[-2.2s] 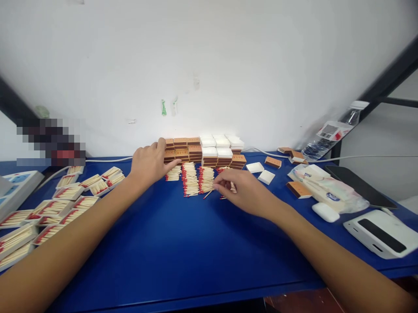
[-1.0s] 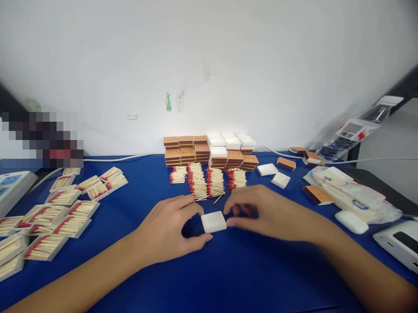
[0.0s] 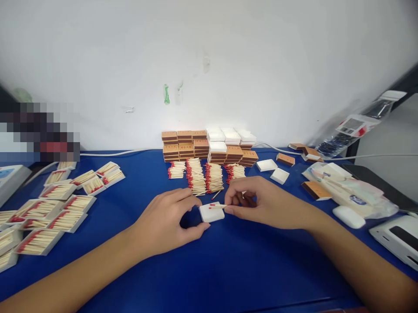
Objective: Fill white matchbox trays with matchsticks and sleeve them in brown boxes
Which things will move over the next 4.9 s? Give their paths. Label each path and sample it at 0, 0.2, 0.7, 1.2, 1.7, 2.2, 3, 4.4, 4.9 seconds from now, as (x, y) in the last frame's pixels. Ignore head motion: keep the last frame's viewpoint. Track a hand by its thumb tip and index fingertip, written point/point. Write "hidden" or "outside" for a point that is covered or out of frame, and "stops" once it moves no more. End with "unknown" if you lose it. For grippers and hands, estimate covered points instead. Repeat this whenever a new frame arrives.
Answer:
white matchbox tray: (212, 212) (213, 215) (214, 216) (214, 216) (216, 223) (215, 223) (215, 223) (215, 220) (213, 218)
small bunch of matchsticks: (217, 207) (215, 212) (216, 216) (217, 211) hidden hidden hidden hidden hidden
small bunch of matchsticks: hidden hidden hidden hidden (239, 199) (237, 201) (235, 201) (233, 202) (215, 215)
left hand: (205, 220)/(202, 210) (206, 223)/(204, 211) (206, 224)/(204, 211) (205, 224)/(204, 212) (207, 231)/(206, 218) (207, 230)/(206, 218) (206, 231)/(206, 218) (207, 229)/(205, 216) (208, 226)/(200, 216)
right hand: (227, 208)/(231, 210) (224, 214)/(227, 216) (225, 216)/(228, 218) (225, 210)/(227, 214) (248, 202)/(248, 201) (239, 200)/(244, 204) (235, 200)/(239, 204) (235, 200)/(241, 206) (221, 212)/(225, 217)

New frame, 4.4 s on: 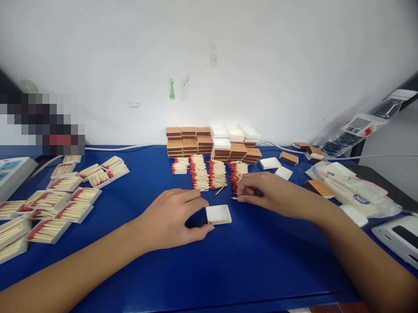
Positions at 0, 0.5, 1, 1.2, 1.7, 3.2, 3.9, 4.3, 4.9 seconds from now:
small bunch of matchsticks: (236, 198) (219, 209) hidden hidden hidden hidden hidden hidden hidden
small bunch of matchsticks: hidden hidden hidden hidden hidden (220, 189) (221, 192) (221, 192) (213, 209)
right hand: (238, 197)/(244, 202) (225, 207)/(229, 212) (225, 196)/(221, 196) (224, 192)/(223, 194) (224, 191)/(227, 194) (226, 191)/(221, 191) (227, 189)/(227, 192) (225, 191)/(225, 194) (220, 204)/(221, 209)

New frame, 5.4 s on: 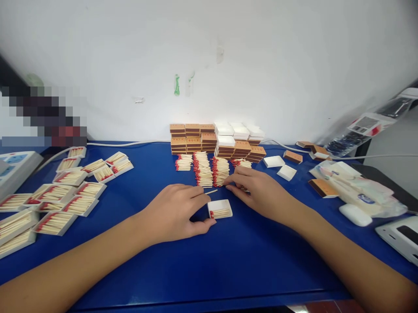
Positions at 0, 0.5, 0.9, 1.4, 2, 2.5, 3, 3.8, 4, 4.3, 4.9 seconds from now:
right hand: (231, 185)/(224, 186) (229, 186)/(226, 187) (230, 184)/(225, 186) (230, 184)/(226, 186) (232, 184)/(233, 188) (235, 189)/(236, 195) (229, 189)/(229, 193) (230, 190)/(232, 196) stops

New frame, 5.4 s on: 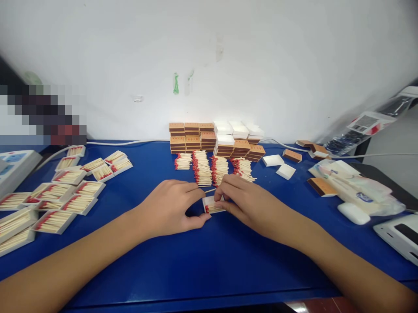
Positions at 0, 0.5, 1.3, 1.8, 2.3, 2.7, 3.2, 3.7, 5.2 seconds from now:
small bunch of matchsticks: hidden hidden hidden hidden hidden (222, 185) (220, 188) (216, 194) hidden
right hand: (221, 197)/(221, 202) (214, 192)/(216, 194) (230, 185)/(232, 190) (229, 189)/(230, 193) (226, 192)/(228, 196) (228, 185)/(223, 188) (227, 187)/(226, 190) (223, 193)/(223, 197) (225, 187)/(219, 185)

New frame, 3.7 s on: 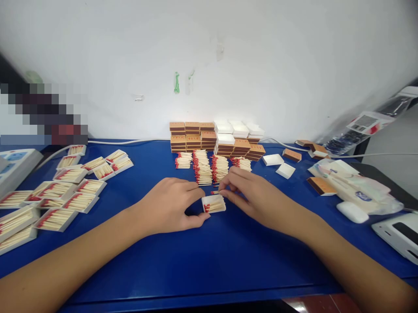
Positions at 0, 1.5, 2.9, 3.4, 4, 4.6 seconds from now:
small bunch of matchsticks: hidden (219, 183) (221, 184) (220, 187) (214, 196) hidden
right hand: (223, 192)/(223, 195) (225, 186)/(219, 184) (227, 183)/(224, 183) (225, 185)/(225, 187) (221, 192)/(220, 195) (227, 182)/(227, 185)

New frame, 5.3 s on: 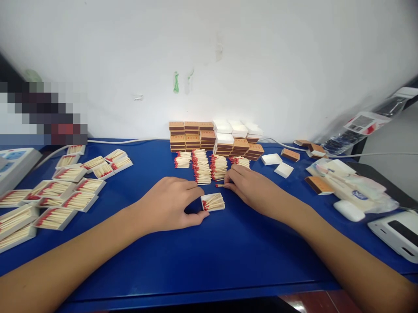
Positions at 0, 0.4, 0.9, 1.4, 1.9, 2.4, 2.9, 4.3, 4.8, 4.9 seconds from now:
small bunch of matchsticks: (220, 185) (210, 197) hidden hidden hidden hidden hidden hidden hidden hidden
right hand: (226, 183)/(229, 187) (217, 194)/(217, 198) (218, 196)/(222, 201) (220, 197)/(221, 201) (219, 195)/(221, 198) (218, 197)/(220, 202) (210, 201)/(211, 206) (224, 180)/(219, 179) (224, 181)/(226, 184) (224, 184)/(225, 185)

